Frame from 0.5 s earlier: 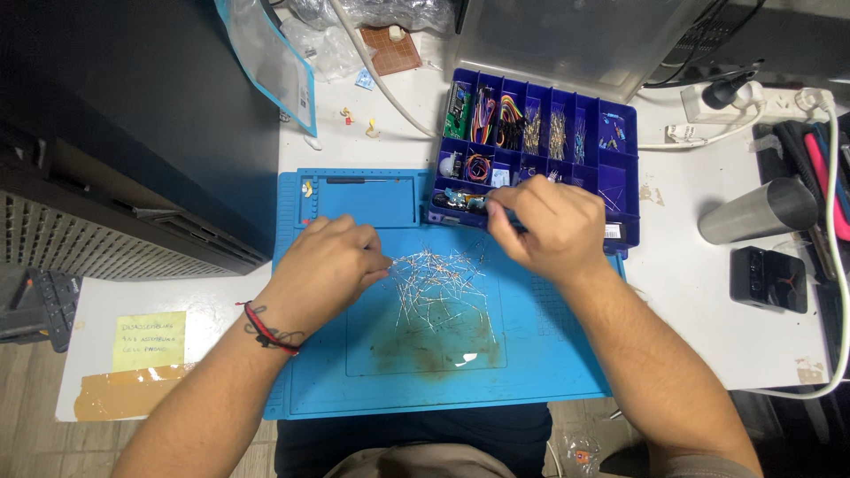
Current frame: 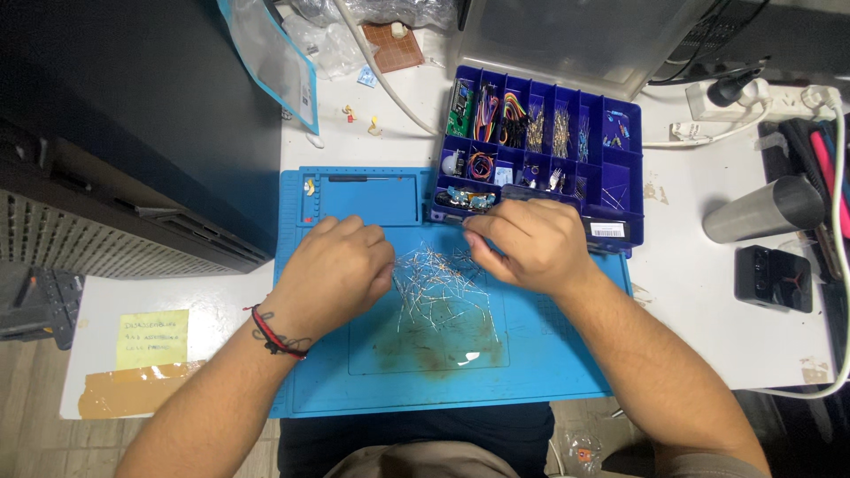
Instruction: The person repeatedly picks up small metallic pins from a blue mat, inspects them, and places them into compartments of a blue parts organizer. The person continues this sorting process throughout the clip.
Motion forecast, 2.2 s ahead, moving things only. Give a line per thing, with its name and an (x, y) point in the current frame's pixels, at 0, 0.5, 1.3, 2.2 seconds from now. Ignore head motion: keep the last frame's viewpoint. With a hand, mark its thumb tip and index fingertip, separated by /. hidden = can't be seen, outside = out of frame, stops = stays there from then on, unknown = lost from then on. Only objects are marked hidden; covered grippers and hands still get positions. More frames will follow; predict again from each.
left hand: (389, 268)/(378, 267) (410, 259)/(406, 261) (418, 257)/(425, 249) (430, 273)/(430, 247)
right hand: (469, 229)/(472, 227) (434, 262)/(428, 248) (439, 257)/(438, 254) (438, 251)/(440, 249)

